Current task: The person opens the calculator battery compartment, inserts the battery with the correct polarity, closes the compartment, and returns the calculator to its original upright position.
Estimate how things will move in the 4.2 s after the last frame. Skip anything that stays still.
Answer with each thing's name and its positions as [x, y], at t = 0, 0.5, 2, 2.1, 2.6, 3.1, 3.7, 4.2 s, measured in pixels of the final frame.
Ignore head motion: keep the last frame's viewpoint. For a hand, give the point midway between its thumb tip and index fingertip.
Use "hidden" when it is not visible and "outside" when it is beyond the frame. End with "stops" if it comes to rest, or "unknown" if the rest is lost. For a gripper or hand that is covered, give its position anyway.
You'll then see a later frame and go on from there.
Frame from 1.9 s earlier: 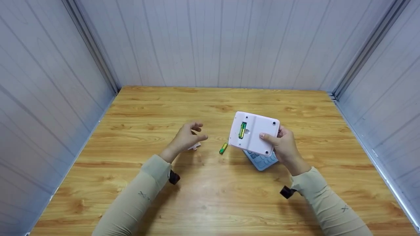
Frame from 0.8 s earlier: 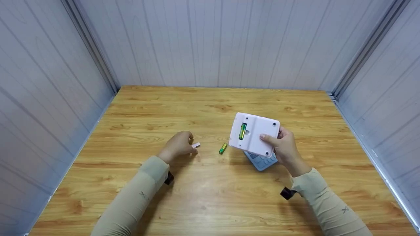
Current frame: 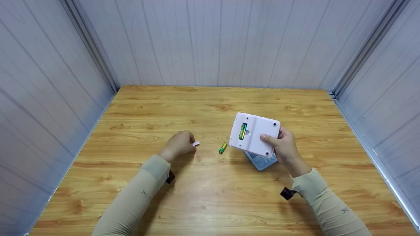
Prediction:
small pink battery cover: [196, 144] [202, 137] [224, 128] [226, 128] [233, 130] [237, 131] stops
left hand: [193, 145] [201, 139] [225, 131] [226, 131] [234, 133] [238, 134] stops

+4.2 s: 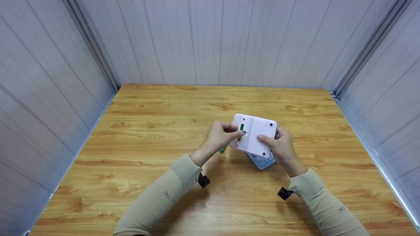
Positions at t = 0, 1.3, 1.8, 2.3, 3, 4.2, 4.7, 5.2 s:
pink calculator: [253, 135] [251, 135] [251, 135] [251, 135] [252, 132] [242, 131] stops
left hand: [240, 132] [232, 123] stops
right hand: [258, 131] [257, 130] [255, 131] [256, 130] [257, 129] [247, 135] [246, 137] [243, 139]

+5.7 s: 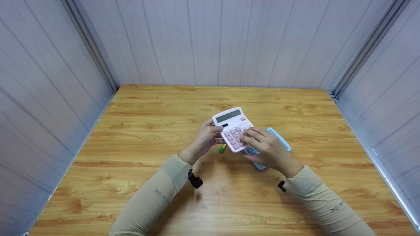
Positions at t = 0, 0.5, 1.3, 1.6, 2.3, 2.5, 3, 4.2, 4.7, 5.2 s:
pink calculator: [235, 130] [233, 134] [231, 138] [228, 137] [218, 132] [215, 131] [206, 130] [190, 135] [188, 137] [188, 138]
left hand: [222, 122] [220, 124] [218, 128] [215, 126] [203, 124] [199, 122] [191, 122] [175, 128] stops
right hand: [239, 145] [242, 135] [244, 132] [241, 132] [232, 129] [228, 130] [219, 130] [202, 136] stops

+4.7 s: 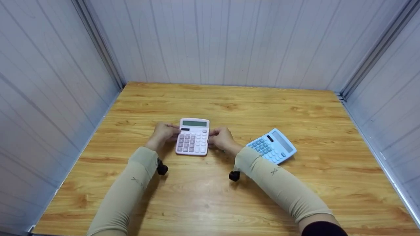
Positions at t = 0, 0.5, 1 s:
left hand: [178, 129] [178, 129] [179, 119]
right hand: [205, 138] [206, 136] [216, 129]

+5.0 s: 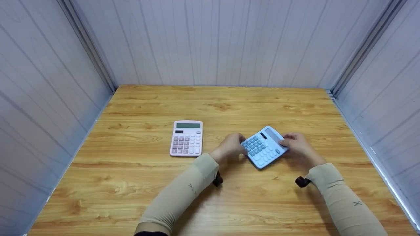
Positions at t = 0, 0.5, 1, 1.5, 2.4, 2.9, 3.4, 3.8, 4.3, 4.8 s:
blue calculator: [264, 147] [263, 141] [259, 136] [254, 134] [239, 136] [234, 137] [231, 137] [229, 138] [229, 140] [229, 143]
left hand: [244, 146] [243, 141] [238, 134] [232, 129] [219, 127] [215, 127] [210, 127] [209, 127] [210, 128] [211, 130]
right hand: [276, 138] [276, 132] [272, 130] [267, 130] [253, 134] [249, 135] [251, 132] [245, 142] [244, 146] [241, 146]

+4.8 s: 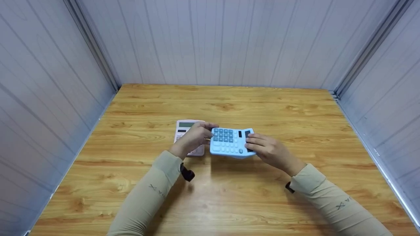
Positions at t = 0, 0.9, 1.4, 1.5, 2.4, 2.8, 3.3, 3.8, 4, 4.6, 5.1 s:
blue calculator: [232, 142] [236, 141] [237, 141] [237, 141] [236, 140] [236, 138] [235, 134] [235, 133] [234, 132] stops
left hand: [214, 130] [217, 116] [223, 121] [225, 122] [226, 127] [226, 126] [224, 124] [223, 122] [222, 121] stops
right hand: [244, 146] [249, 142] [250, 137] [251, 136] [250, 132] [248, 130] [251, 126] [252, 122] [253, 121] [245, 122] [240, 121]

